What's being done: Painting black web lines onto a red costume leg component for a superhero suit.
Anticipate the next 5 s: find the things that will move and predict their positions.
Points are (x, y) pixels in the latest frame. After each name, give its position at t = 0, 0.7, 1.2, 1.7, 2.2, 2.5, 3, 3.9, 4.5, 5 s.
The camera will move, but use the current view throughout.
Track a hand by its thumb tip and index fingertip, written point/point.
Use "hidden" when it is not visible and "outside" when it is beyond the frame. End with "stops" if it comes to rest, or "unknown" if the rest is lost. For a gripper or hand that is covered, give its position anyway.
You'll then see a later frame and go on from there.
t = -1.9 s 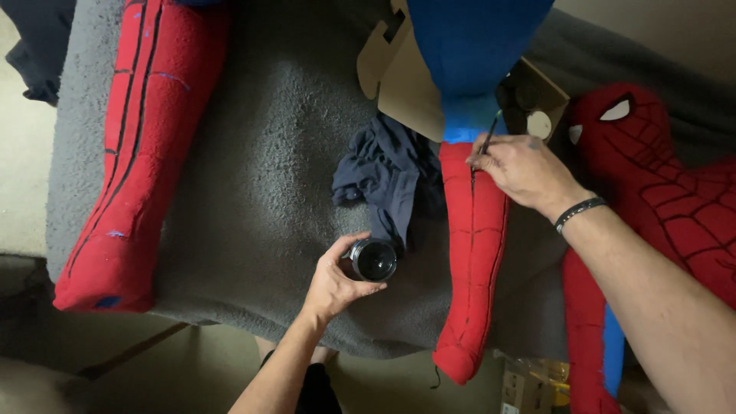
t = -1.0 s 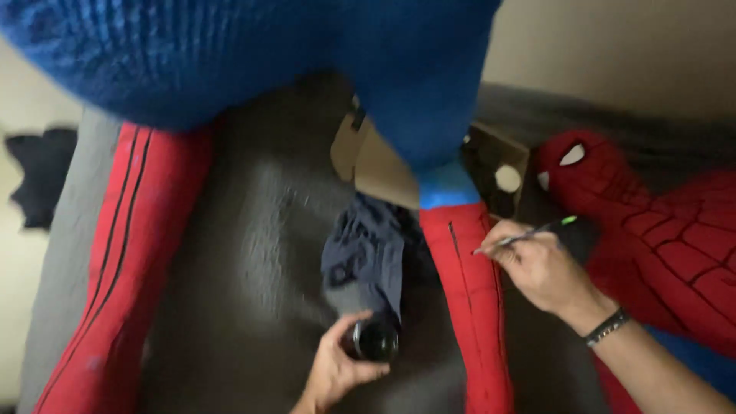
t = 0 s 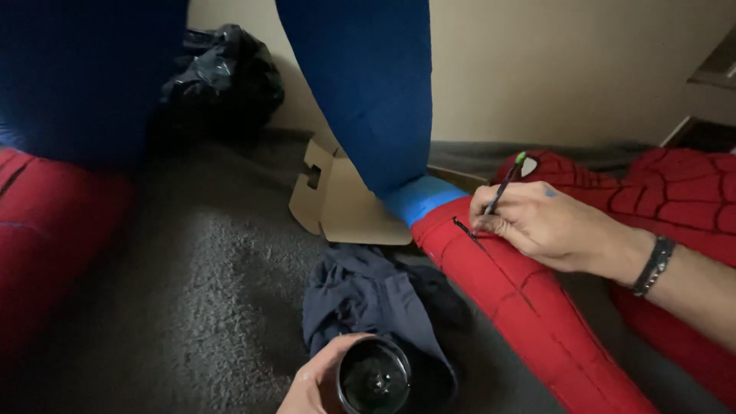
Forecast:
black paint jar: (371, 376) (359, 387) (350, 376) (355, 380) (358, 389) (352, 383) (381, 377) (475, 400) (464, 385) (468, 388)
thin paintbrush with green tip: (498, 195) (483, 233) (501, 248) (485, 235) (482, 226) (510, 253) (643, 249) (628, 368) (570, 275) (539, 270)
left hand: (364, 398)/(372, 340) (297, 370)/(355, 352) (296, 357)/(343, 339) (320, 360)/(350, 341) (332, 377)/(355, 349) (351, 411)/(352, 344) outside/(383, 341) outside/(468, 355) outside/(459, 349) outside/(463, 353)
right hand: (478, 224)/(480, 228) (469, 256)/(481, 254) (489, 277)/(499, 271) (481, 271)/(490, 268) (472, 253)/(479, 249) (498, 280)/(507, 274) (574, 300)/(570, 303) outside (548, 304)/(548, 302) (525, 295)/(529, 288)

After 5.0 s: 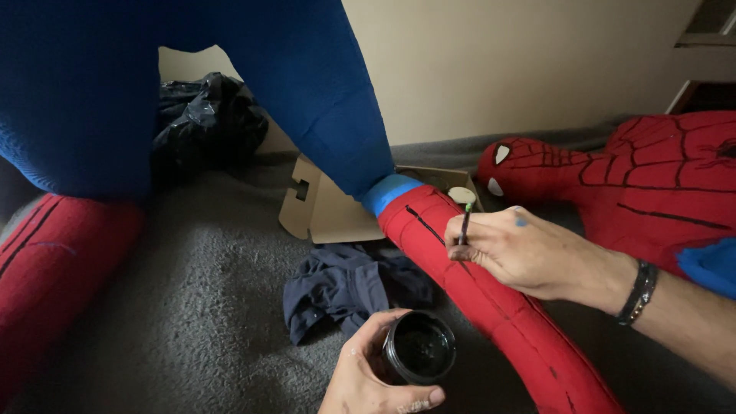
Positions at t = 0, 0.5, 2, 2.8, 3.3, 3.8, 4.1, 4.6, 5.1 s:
black paint jar: (417, 348) (418, 348) (422, 353) (423, 355) (426, 402) (452, 398) (424, 396) (426, 408) (428, 407)
thin paintbrush with green tip: (465, 230) (454, 234) (443, 210) (535, 223) (512, 364) (559, 297) (540, 266) (517, 270) (513, 270)
left hand: (437, 396)/(418, 319) (437, 397)/(418, 319) (440, 405)/(424, 322) (444, 407)/(420, 322) (419, 402)/(428, 366) (427, 410)/(430, 362) outside/(413, 356) outside/(420, 366) outside/(420, 364)
right hand: (453, 254)/(458, 248) (450, 257)/(452, 247) (440, 239)/(444, 235) (512, 275)/(515, 282) outside (507, 385)/(516, 389) (517, 309)/(520, 307) (503, 302)/(499, 294) (503, 304)/(501, 296)

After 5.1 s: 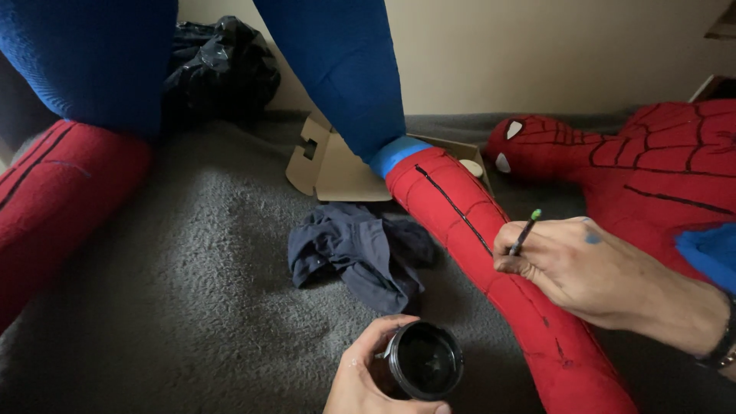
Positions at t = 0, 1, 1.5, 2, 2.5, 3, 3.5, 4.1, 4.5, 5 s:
black paint jar: (422, 361) (418, 349) (418, 348) (419, 350) (424, 357) (425, 363) (414, 365) (398, 359) (391, 364) (410, 367)
thin paintbrush with green tip: (522, 237) (529, 257) (539, 271) (545, 261) (533, 236) (523, 200) (576, 213) (596, 204) (604, 177) (490, 173)
left hand: (439, 407)/(418, 324) (441, 395)/(418, 316) (441, 395)/(417, 314) (441, 396)/(417, 315) (443, 402)/(420, 320) (437, 405)/(419, 326) (390, 368)/(397, 334) (374, 359)/(386, 331) (371, 356)/(386, 342) (393, 368)/(402, 353)
right hand: (508, 269)/(507, 261) (524, 298)/(543, 300) (538, 316)/(566, 323) (540, 306)/(563, 313) (524, 281)/(542, 284) (512, 242)/(517, 243) (534, 249)/(534, 253) (546, 239)/(548, 245) (540, 214)/(540, 223) (465, 202)/(469, 205)

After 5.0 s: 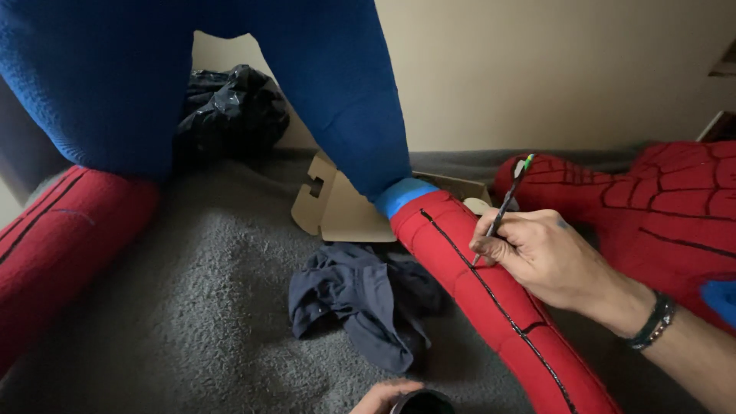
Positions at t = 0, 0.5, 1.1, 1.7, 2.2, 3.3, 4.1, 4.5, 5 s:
black paint jar: (422, 404) (425, 410) (425, 407) (420, 395) (433, 401) (472, 378) (463, 373) (462, 373) (456, 376)
thin paintbrush with green tip: (503, 210) (531, 193) (516, 203) (626, 190) (593, 412) (454, 230) (421, 241) (428, 240) (457, 207)
left hand: (405, 403)/(413, 387) outside/(421, 399) (409, 410)/(421, 395) (406, 394)/(418, 380) (414, 402)/(429, 387) (465, 404)/(461, 344) outside/(456, 340) outside/(456, 342) outside/(455, 343)
right hand: (479, 239)/(483, 242) (501, 225)/(503, 232) (494, 229)/(493, 234) (583, 209)/(571, 218) outside (454, 275)/(465, 260) (438, 275)/(458, 257) (443, 272)/(464, 254) (458, 249)/(469, 231)

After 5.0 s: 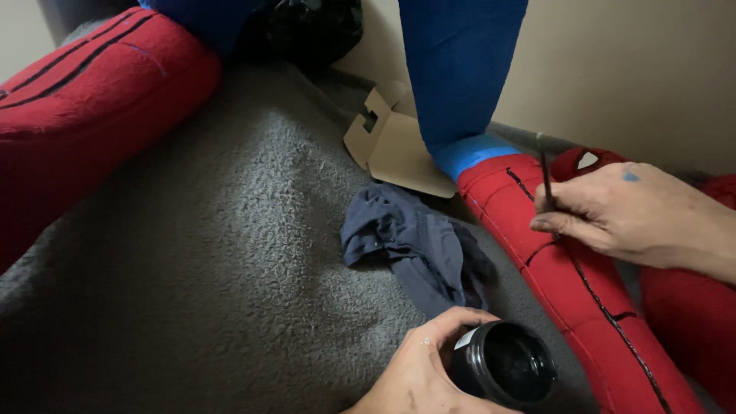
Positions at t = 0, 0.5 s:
thin paintbrush with green tip: (546, 184) (536, 198)
right hand: (534, 231)/(547, 215) (533, 239)/(562, 226)

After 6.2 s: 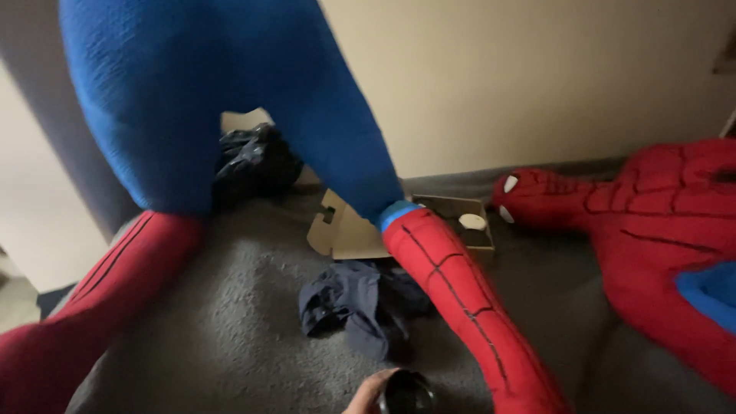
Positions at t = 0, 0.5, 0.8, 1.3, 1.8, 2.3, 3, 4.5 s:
black paint jar: (405, 393) (432, 399) (432, 400) (427, 403) (421, 408) (404, 394) (401, 389) (395, 390)
thin paintbrush with green tip: hidden hidden (489, 346) (434, 371) (435, 371) (488, 266) (438, 280) (439, 267)
left hand: (388, 398)/(391, 372) (429, 411)/(419, 369) (427, 407)/(418, 369) (423, 405)/(419, 373) (420, 413)/(415, 375) outside/(393, 364) outside/(394, 363) outside/(390, 359)

